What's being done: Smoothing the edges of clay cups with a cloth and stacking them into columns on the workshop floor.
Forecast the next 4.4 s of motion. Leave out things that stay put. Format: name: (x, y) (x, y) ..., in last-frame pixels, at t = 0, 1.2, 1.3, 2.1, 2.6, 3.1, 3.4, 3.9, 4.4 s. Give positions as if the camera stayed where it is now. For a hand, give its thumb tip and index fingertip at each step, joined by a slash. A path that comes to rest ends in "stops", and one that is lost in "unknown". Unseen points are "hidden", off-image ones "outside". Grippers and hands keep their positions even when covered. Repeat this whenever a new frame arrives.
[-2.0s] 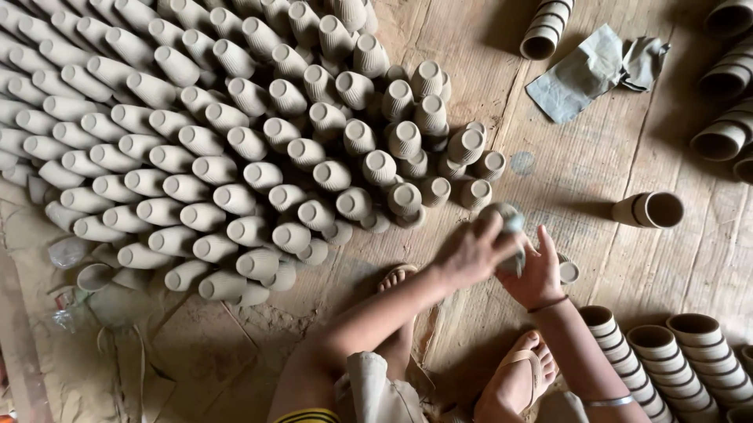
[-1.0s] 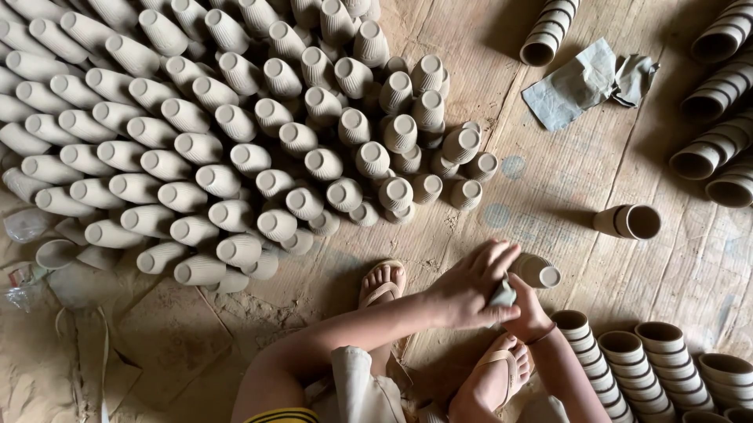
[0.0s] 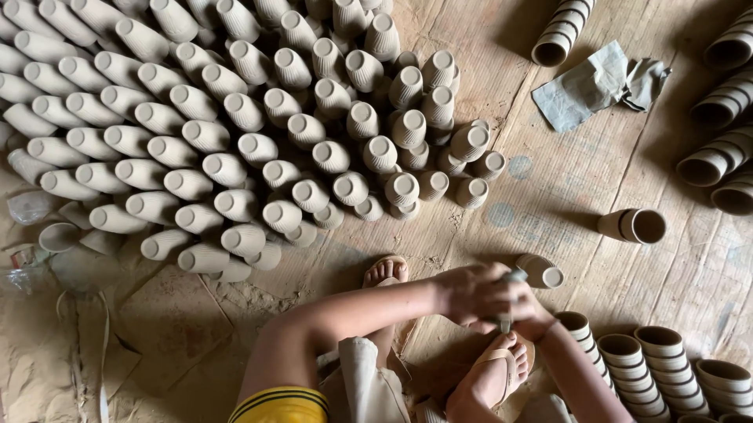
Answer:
small grey-blue cloth: (513, 282) (501, 269) (496, 263) (489, 270) (487, 271) (476, 275) (477, 269) (496, 264) (507, 277)
ribbed clay cup: (506, 300) (508, 270) (507, 266) (505, 272) (502, 274) (489, 278) (490, 275) (502, 280) (506, 288)
left hand: (501, 325)/(526, 305) (508, 277)/(516, 251) (503, 261)/(506, 244) (490, 248)/(494, 266) (490, 249)/(487, 257) (483, 254)/(477, 255) (483, 253)/(479, 257) (506, 270)/(490, 241) (514, 287)/(506, 245)
right hand: (506, 280)/(488, 274) (523, 250)/(503, 253) (527, 247)/(506, 254) (516, 259)/(507, 266) (514, 260)/(500, 262) (502, 266)/(493, 269) (502, 265)/(495, 270) (515, 261)/(495, 275) (513, 268)/(497, 284)

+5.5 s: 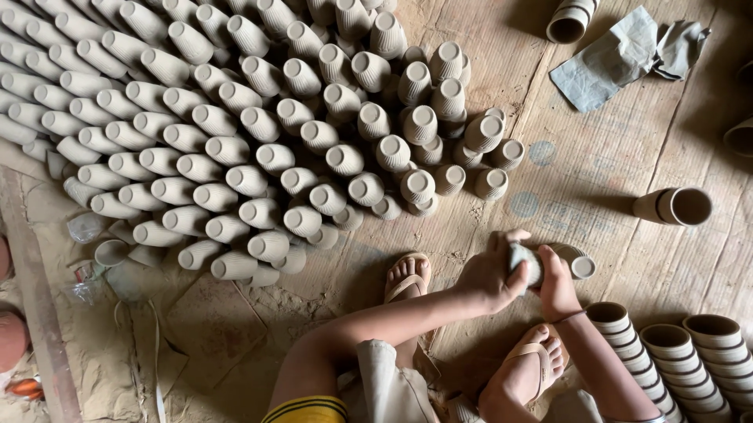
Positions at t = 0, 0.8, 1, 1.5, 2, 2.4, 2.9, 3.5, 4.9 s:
small grey-blue cloth: (521, 262) (524, 295) (518, 271) (533, 270) (504, 263) (520, 282) (503, 277) (488, 273) (509, 248)
ribbed clay cup: (531, 268) (527, 285) (524, 274) (539, 270) (520, 265) (522, 288) (543, 278) (597, 271) (581, 271)
ribbed clay cup: (418, 187) (418, 187) (418, 187) (418, 187) (418, 187) (418, 187) (418, 187) (418, 187) (514, 269)
left hand: (531, 267)/(527, 238) (533, 310)/(550, 271) (520, 275)/(520, 245) (524, 258)/(522, 230) (518, 263)/(520, 235) (531, 299)/(540, 259) (502, 251)/(518, 277) (485, 249)/(489, 271) (515, 284)/(524, 258)
right hand: (546, 250)/(526, 252) (529, 266)/(514, 258) (537, 252)/(519, 259) (546, 259)/(524, 257) (526, 254)/(521, 249) (524, 261)/(501, 263) (548, 281)/(554, 265) (579, 282)/(616, 272) (537, 234)/(502, 232)

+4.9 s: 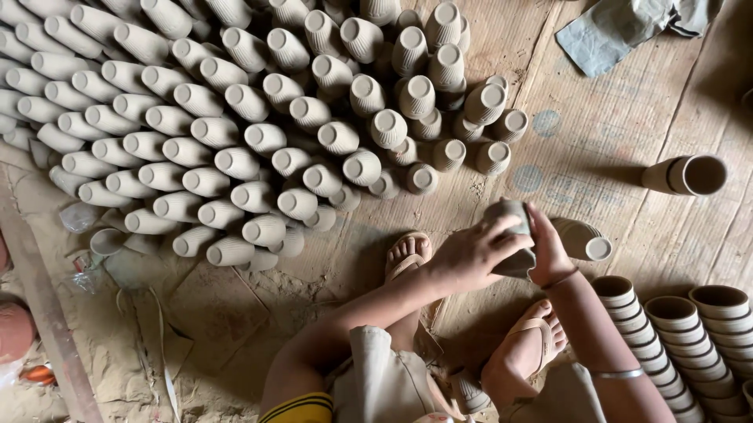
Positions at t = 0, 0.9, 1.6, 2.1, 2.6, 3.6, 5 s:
small grey-blue cloth: (506, 220) (478, 212) (515, 261) (497, 240) (514, 266) (523, 250) (535, 264)
ribbed clay cup: (512, 241) (516, 239) (518, 266) (517, 244) (516, 286) (527, 263) (540, 266)
left hand: (513, 257)/(521, 230) (493, 222)/(473, 177) (519, 293)/(536, 250) (493, 224)/(505, 229) (513, 307)/(537, 269) (528, 294)/(542, 259) (528, 252)/(530, 231)
right hand: (536, 203)/(500, 203) (542, 226)/(519, 227) (524, 252)/(508, 247) (530, 233)/(516, 222) (540, 297)/(561, 265) (535, 237)/(513, 236) (539, 264)/(536, 248)

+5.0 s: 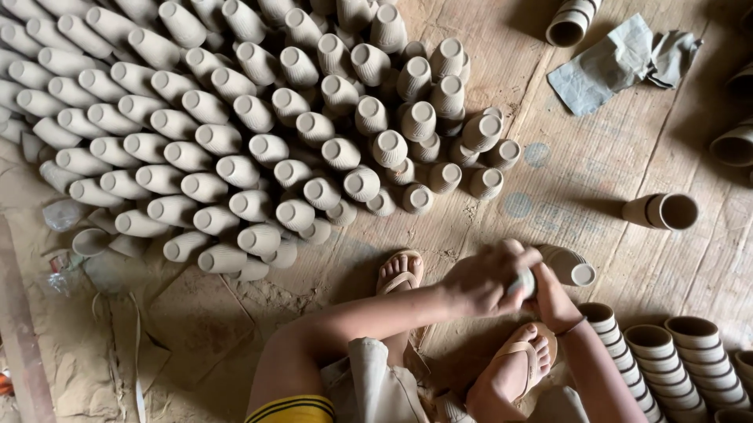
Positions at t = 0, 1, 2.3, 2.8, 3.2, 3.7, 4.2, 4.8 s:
small grey-blue cloth: (521, 282) (525, 271) (424, 202) (437, 227) (463, 242) (498, 268) (513, 293) (502, 309)
ribbed clay cup: (524, 286) (527, 273) (587, 269) stops
ribbed clay cup: (416, 199) (416, 199) (422, 194) (442, 221) (504, 246) (518, 279) (517, 289) (514, 304)
left hand: (515, 269)/(517, 251) (534, 304)/(550, 270) (427, 211)/(420, 186) (437, 232)/(427, 206) (465, 250)/(457, 243) (509, 274)/(505, 231) (522, 327)/(545, 277) (511, 331)/(541, 292)
right hand: (523, 284)/(520, 268) (542, 250)/(520, 249) (562, 264)/(586, 248) (547, 258)/(557, 241) (515, 248)/(499, 239) (519, 266)/(492, 261) (517, 264)/(491, 258) (507, 284)/(490, 266)

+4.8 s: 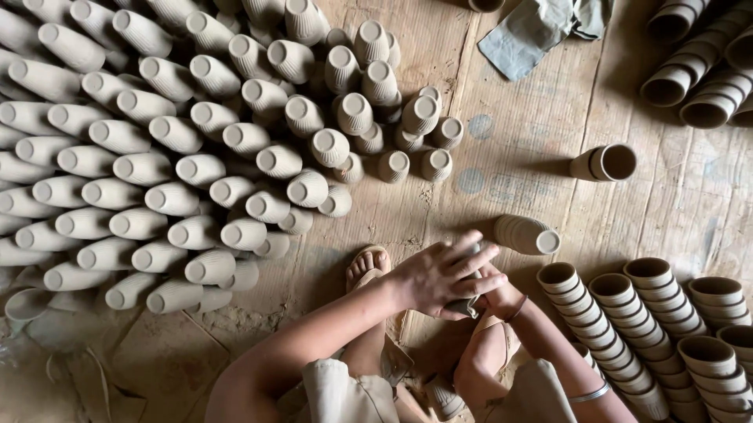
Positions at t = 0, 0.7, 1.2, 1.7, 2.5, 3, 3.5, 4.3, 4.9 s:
small grey-blue cloth: (466, 294) (476, 261) (482, 275) (460, 253) (453, 247) (488, 270) (480, 257) (463, 246) (453, 258)
ribbed clay cup: (475, 288) (484, 267) (484, 279) (475, 261) (473, 260) (494, 268) (493, 261) (477, 252) (464, 263)
left hand: (478, 313)/(501, 271) (490, 261)/(463, 205) (485, 321)/(512, 280) (455, 233)/(460, 218) (470, 238)/(473, 213) (479, 261)/(488, 226) (472, 249)/(467, 215) (461, 231)/(462, 208) (450, 234)/(470, 242)
right hand: (473, 264)/(456, 249) (487, 243)/(470, 243) (477, 267)/(464, 252) (486, 245)/(475, 243) (489, 241)/(487, 245) (489, 260)/(484, 253) (500, 239)/(481, 245) (487, 244)/(482, 234) (478, 242)/(473, 239)

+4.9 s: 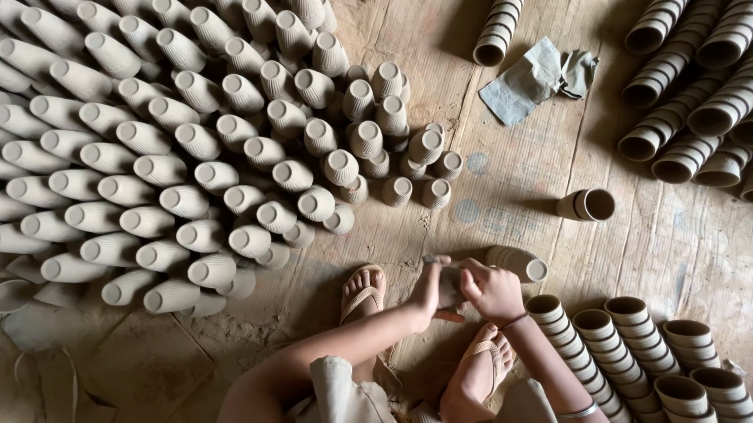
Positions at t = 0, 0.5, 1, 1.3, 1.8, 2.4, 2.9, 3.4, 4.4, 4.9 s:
small grey-blue cloth: (445, 282) (466, 296) (462, 269) (476, 291) (455, 301) (431, 294) (417, 211) (424, 265) (441, 247) (451, 274)
ribbed clay cup: (455, 287) (474, 294) (475, 277) (482, 305) (474, 295) (552, 271) (542, 261) stops
ribbed clay cup: (398, 190) (398, 190) (398, 190) (398, 190) (398, 190) (398, 190) (399, 195) (429, 232) (467, 260) (463, 278)
left hand: (444, 258)/(462, 268) (467, 299)/(477, 267) (458, 256)/(460, 247) (474, 332)/(497, 297) (450, 268)/(476, 285) (431, 268)/(439, 278) (416, 220)/(412, 196) (421, 270)/(418, 263) (461, 248)/(458, 225) (476, 262)/(470, 224)
right hand: (469, 269)/(463, 267) (485, 267)/(466, 284) (480, 274)/(473, 264) (478, 294)/(464, 283) (488, 285)/(491, 271) (529, 280)/(560, 267) (519, 272)/(563, 245) (524, 273)/(550, 241) (490, 253)/(459, 252) (479, 258)/(454, 267)

